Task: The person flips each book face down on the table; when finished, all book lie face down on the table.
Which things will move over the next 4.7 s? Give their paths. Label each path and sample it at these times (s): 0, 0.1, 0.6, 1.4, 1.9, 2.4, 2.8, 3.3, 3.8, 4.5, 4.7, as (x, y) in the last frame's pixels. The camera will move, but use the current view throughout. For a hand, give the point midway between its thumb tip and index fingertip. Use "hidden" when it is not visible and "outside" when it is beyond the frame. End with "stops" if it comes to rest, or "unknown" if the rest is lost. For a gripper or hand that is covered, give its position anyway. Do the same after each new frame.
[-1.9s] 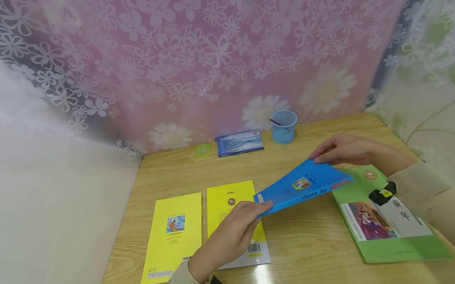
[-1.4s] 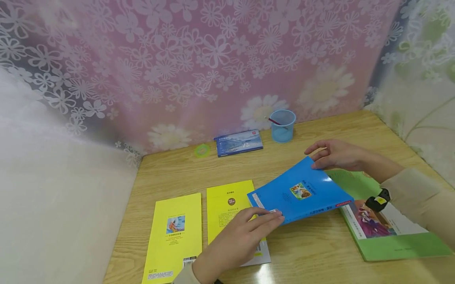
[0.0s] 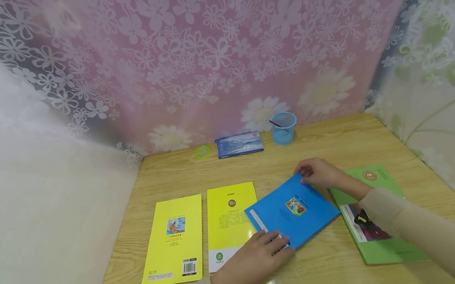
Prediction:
left hand: (299, 268) (299, 269) (287, 256) (260, 214) (262, 216) (264, 225) (271, 237) (282, 246) (287, 250) stops
right hand: (301, 178) (301, 179) (299, 184) (316, 225) (318, 222) (310, 212) (306, 208) stops

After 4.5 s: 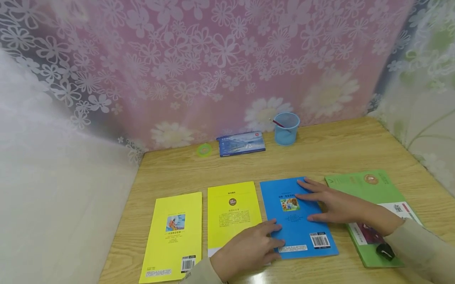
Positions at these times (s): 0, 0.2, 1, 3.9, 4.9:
green book: (379, 215) (379, 215) (379, 215) (391, 204) (380, 208)
left hand: (288, 251) (287, 248) (299, 228) (337, 173) (338, 163)
right hand: (304, 207) (306, 207) (361, 219) unknown

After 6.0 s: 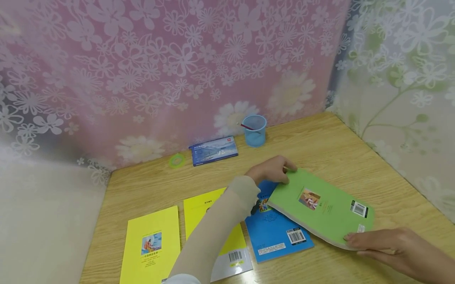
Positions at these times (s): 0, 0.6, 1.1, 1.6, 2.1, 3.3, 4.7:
green book: (321, 208) (321, 212) (321, 213) (322, 211) (322, 212) (327, 210) (335, 205)
left hand: (297, 175) (301, 181) (301, 180) (291, 188) (288, 209) (299, 196) (312, 189)
right hand: (360, 251) (350, 256) (346, 257) (350, 230) (350, 222) (355, 233) (363, 238)

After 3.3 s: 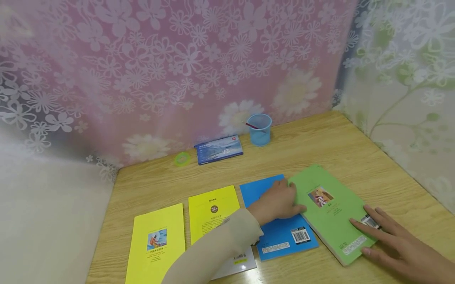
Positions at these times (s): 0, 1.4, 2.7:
green book: (333, 210) (340, 206) (341, 204)
left hand: (304, 196) (317, 189) (303, 200)
right hand: (361, 234) (369, 240) (365, 227)

